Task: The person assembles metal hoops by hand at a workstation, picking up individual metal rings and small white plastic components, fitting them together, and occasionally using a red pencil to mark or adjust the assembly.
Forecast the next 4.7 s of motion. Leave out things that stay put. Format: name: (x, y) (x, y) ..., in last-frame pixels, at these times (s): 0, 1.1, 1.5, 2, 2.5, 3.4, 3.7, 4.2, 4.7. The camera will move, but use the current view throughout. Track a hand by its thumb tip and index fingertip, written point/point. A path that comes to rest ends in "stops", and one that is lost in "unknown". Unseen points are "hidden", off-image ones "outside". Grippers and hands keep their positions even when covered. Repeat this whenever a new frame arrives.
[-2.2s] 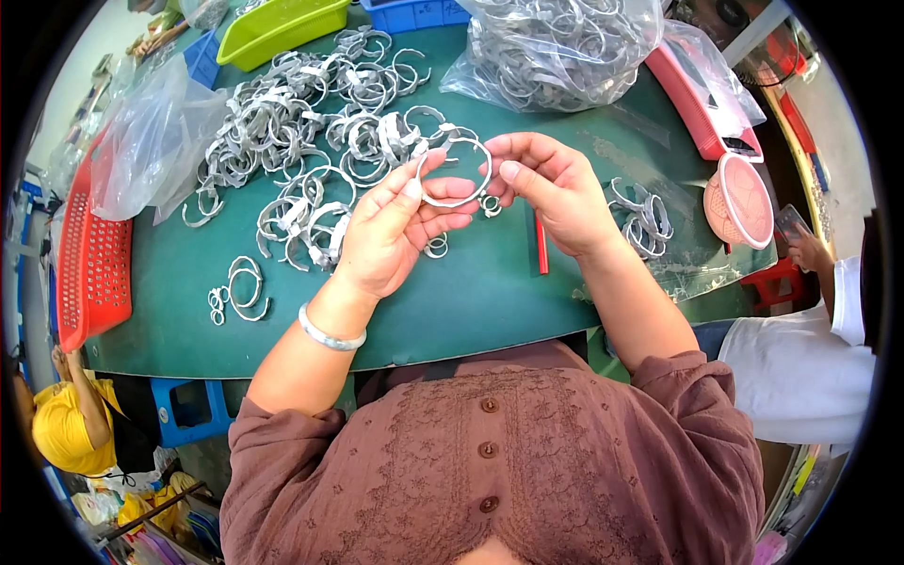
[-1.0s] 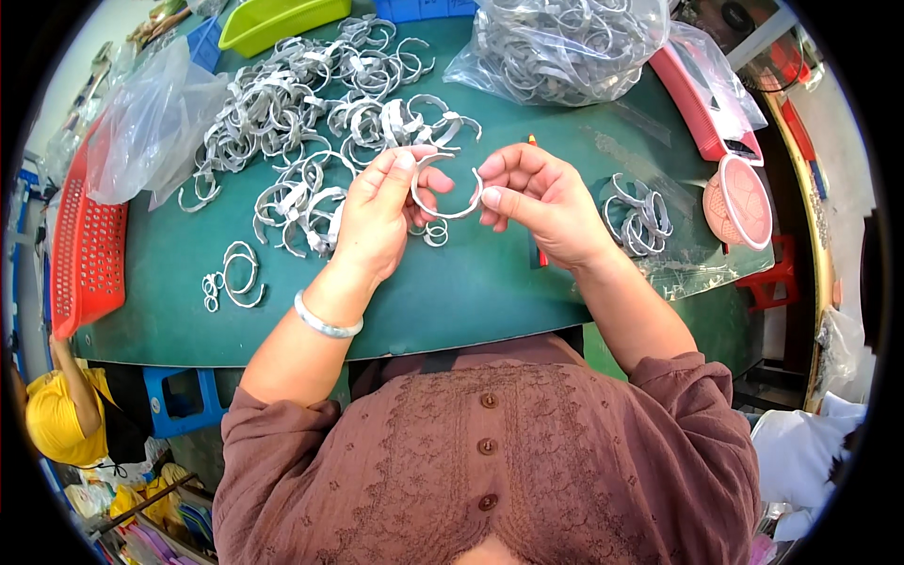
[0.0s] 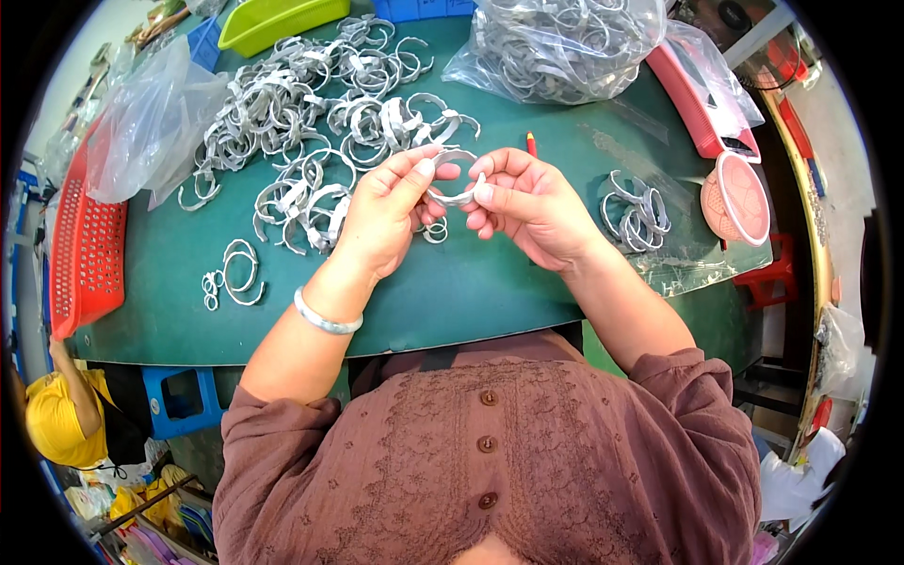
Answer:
silver open metal bangle: (452, 177) (448, 172) (449, 172) (471, 178) (456, 166) (441, 178) (419, 190) (421, 164) hidden
left hand: (425, 162)/(442, 149) (425, 161)/(430, 134) (426, 175)/(425, 129) (449, 205)/(450, 162) (410, 162)/(426, 127) (428, 166)/(440, 139) (427, 169)/(437, 137) (415, 169)/(421, 142) (424, 173)/(440, 155)
right hand: (485, 185)/(483, 175) (477, 200)/(472, 175) (479, 204)/(473, 170) (489, 202)/(483, 165) (495, 193)/(481, 156) (485, 196)/(472, 156) (462, 235)/(455, 211) (466, 198)/(452, 184) unknown

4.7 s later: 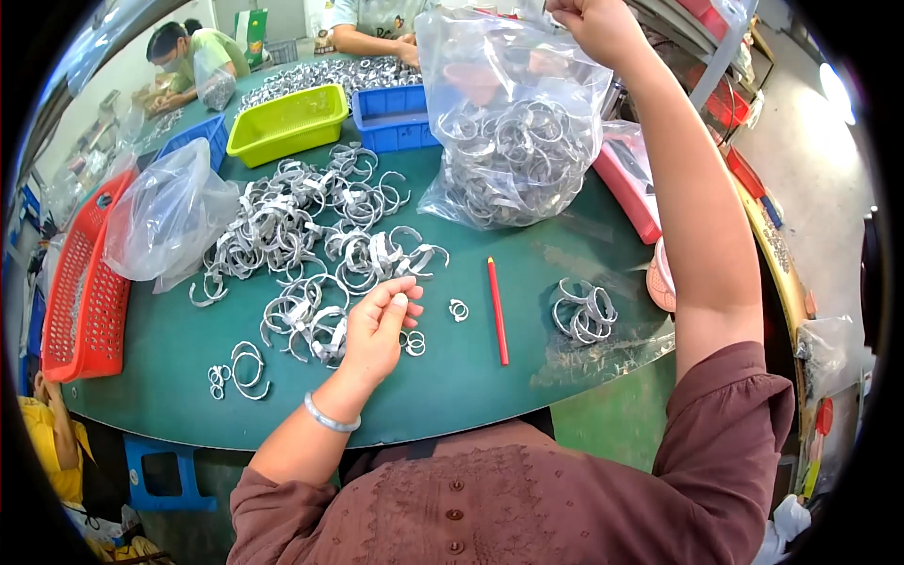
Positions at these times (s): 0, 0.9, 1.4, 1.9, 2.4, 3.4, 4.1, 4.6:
silver open metal bangle: (422, 260) (412, 263) (436, 294) (417, 279) (412, 289) (418, 278) (426, 284) (426, 286)
silver open metal bangle: (412, 266) (412, 266) (435, 302) (434, 303) (432, 317) (419, 312) (422, 331) (422, 331)
left hand: (403, 298)/(415, 282) (379, 287)/(388, 263) (389, 290)/(394, 266) (395, 295)/(389, 261) (400, 295)/(410, 287) (398, 308)/(401, 287) (380, 280)/(403, 277) (388, 282)/(406, 278)
right hand: (563, 15)/(558, 9) (433, 258)/(429, 248) (441, 276)/(444, 281) (427, 264)/(427, 270) (418, 276)/(419, 281) (430, 266)/(426, 273) (444, 262)/(439, 268) (453, 253)/(441, 267)

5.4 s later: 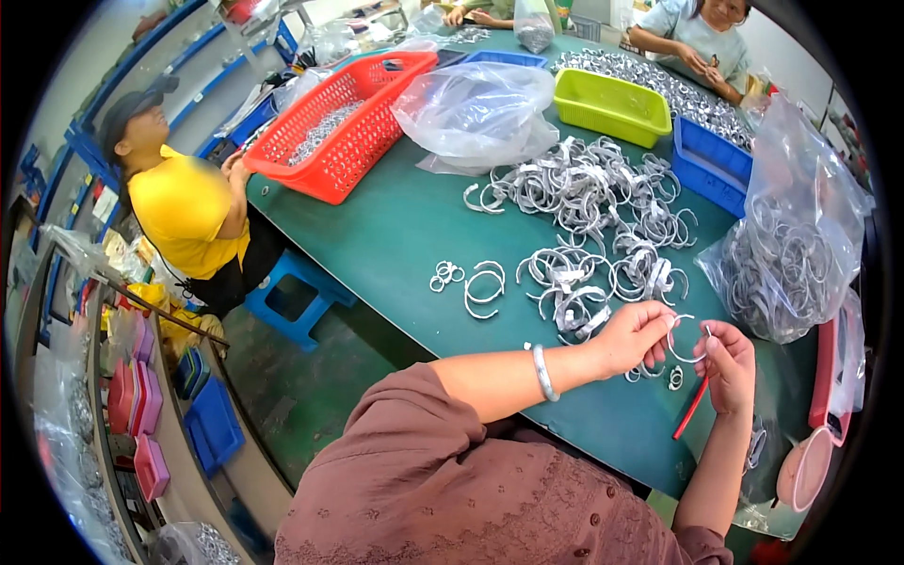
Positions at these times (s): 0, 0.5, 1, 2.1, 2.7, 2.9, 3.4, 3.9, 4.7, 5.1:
silver open metal bangle: (688, 339) (681, 341) (679, 334) (680, 328) (679, 328) (678, 327) (677, 326) (677, 325) (684, 321) (685, 327)
left hand: (669, 318)/(677, 328) (662, 324)/(668, 327) (659, 320)/(666, 322) (654, 313)/(667, 317) (654, 311)/(667, 313) (655, 310)/(669, 306) (653, 309)/(670, 303) (653, 310)/(668, 301) (658, 318)/(672, 295) (663, 342)/(670, 277)

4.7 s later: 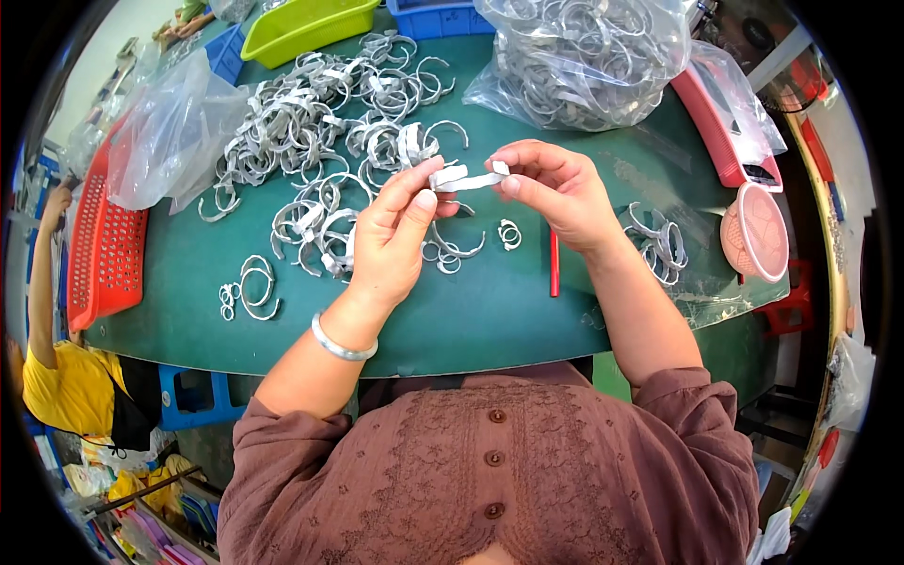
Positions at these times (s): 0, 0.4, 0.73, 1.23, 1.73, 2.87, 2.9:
silver open metal bangle: (469, 177) (471, 183) (473, 184) (474, 197) (474, 192) (464, 190) (465, 191)
left hand: (430, 196)/(435, 159) (453, 218)/(416, 143) (459, 225)/(404, 138) (442, 205)/(455, 179) (448, 204)/(456, 178) (461, 218)/(451, 174) (460, 218)/(451, 174)
right hand: (509, 185)/(495, 164) (509, 187)/(501, 146) (512, 188)/(504, 132) (503, 189)/(493, 172) (503, 184)/(495, 179) (501, 189)/(488, 172) (501, 190)/(488, 172)

